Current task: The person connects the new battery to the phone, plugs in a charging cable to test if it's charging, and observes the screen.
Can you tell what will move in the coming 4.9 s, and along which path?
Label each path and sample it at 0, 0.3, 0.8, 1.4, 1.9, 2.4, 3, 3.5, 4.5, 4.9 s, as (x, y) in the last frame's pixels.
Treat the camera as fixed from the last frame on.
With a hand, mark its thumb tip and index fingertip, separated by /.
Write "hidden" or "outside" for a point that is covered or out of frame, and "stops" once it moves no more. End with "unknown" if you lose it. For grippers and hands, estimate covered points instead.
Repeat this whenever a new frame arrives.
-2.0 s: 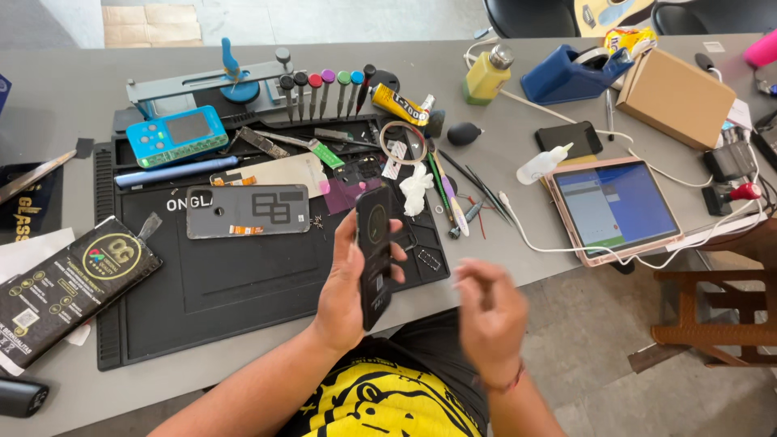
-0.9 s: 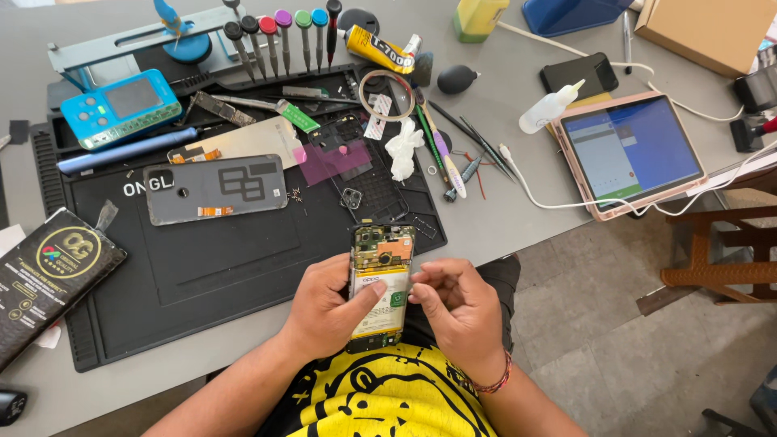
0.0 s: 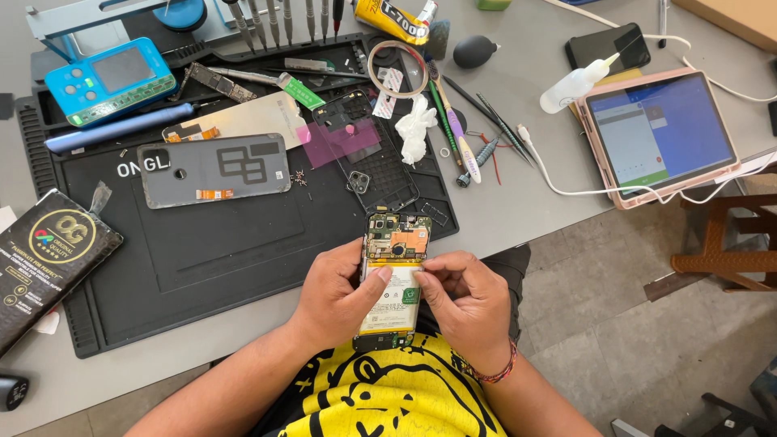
left hand: (388, 272)/(401, 268) (389, 272)/(401, 267) (391, 276)/(380, 285) (392, 280)/(391, 286) (388, 278)/(394, 275) (393, 281)/(396, 287) (394, 287)/(387, 294) (395, 292)/(396, 289) (399, 285)/(386, 292) (402, 287)/(393, 290)
right hand: (420, 283)/(428, 275) (421, 281)/(429, 268) (427, 274)/(426, 260) (427, 269)/(435, 267) (429, 268)/(436, 270) (434, 276)/(440, 273) (432, 280)/(442, 274) (430, 279)/(420, 273) (437, 272)/(436, 255) (419, 287)/(411, 272)

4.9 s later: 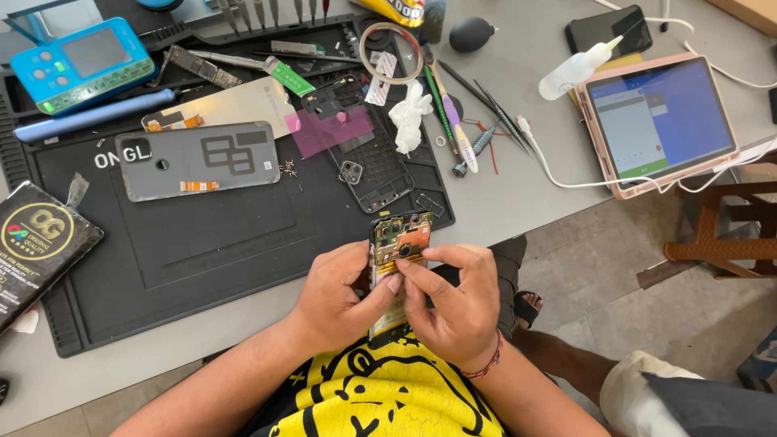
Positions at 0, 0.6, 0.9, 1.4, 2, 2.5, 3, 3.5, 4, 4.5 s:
left hand: (394, 282)/(385, 285) (395, 285)/(371, 297) (399, 291)/(375, 301) (396, 295)/(387, 298) (397, 297)/(386, 299) (396, 292)/(381, 300) (394, 293)/(393, 293) (398, 294)/(377, 302) (394, 292)/(391, 297) (387, 286)/(387, 281)
right hand: (411, 282)/(402, 267) (409, 282)/(402, 268) (408, 281)/(410, 275) (412, 289)/(413, 286) (421, 322)/(424, 314) (405, 313)/(407, 309) (412, 307)/(415, 308) (429, 305)/(425, 319) (415, 305)/(412, 318) (429, 304)/(428, 324)

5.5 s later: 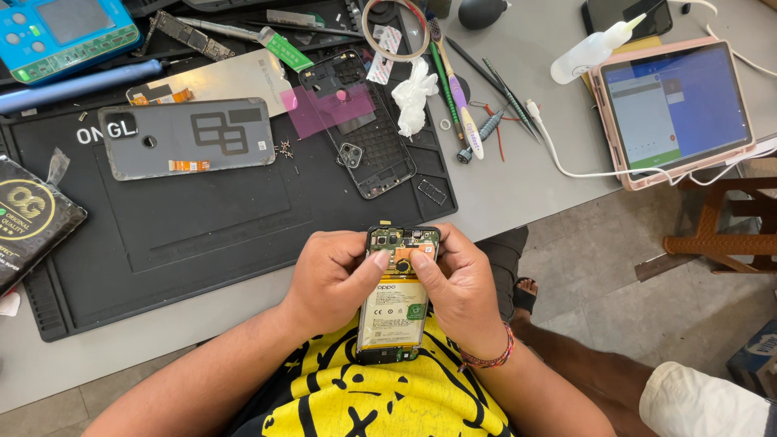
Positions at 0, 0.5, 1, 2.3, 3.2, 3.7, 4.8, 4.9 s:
opened smartphone with exposed battery: (396, 295) (395, 293) (394, 295) (404, 281) (438, 166) (514, 150) (563, 144) (566, 145)
white charging cable: (660, 171) (660, 171) (660, 171) (660, 171) (729, 180) outside outside outside
left hand: (383, 256)/(372, 282) (384, 258)/(379, 277) (382, 261)/(361, 283) (384, 254)/(387, 262) (403, 137)/(413, 143) (497, 124)/(492, 123) (541, 108)/(544, 114) (543, 107)/(548, 116)
right hand: (419, 257)/(414, 256) (405, 282)/(413, 245) (402, 276)/(406, 248) (423, 310)/(419, 284) (631, 159)/(630, 137) (670, 249)/(677, 235) (676, 228)/(642, 248) (678, 229)/(643, 249)

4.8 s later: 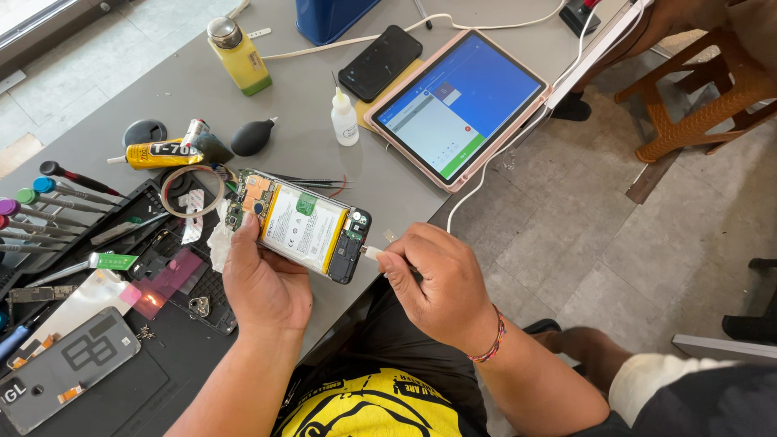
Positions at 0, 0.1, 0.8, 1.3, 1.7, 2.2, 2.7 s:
opened smartphone with exposed battery: (299, 226) (300, 226) (295, 221) (301, 214) (347, 211) (363, 214) (403, 217)
white charging cable: (484, 170) (487, 167) (483, 168) (479, 166) (496, 160) stops
left hand: (250, 219)/(264, 217) (251, 217)/(265, 218) (236, 223)/(246, 211) (249, 215)/(257, 202) (313, 223)/(324, 247) (353, 218)/(358, 222) (355, 208)/(348, 189)
right hand: (385, 255)/(387, 278) (386, 255)/(389, 278) (388, 258)/(391, 279) (390, 256)/(395, 262) (346, 263)/(345, 213) (359, 257)/(361, 209) (435, 237)/(405, 191)

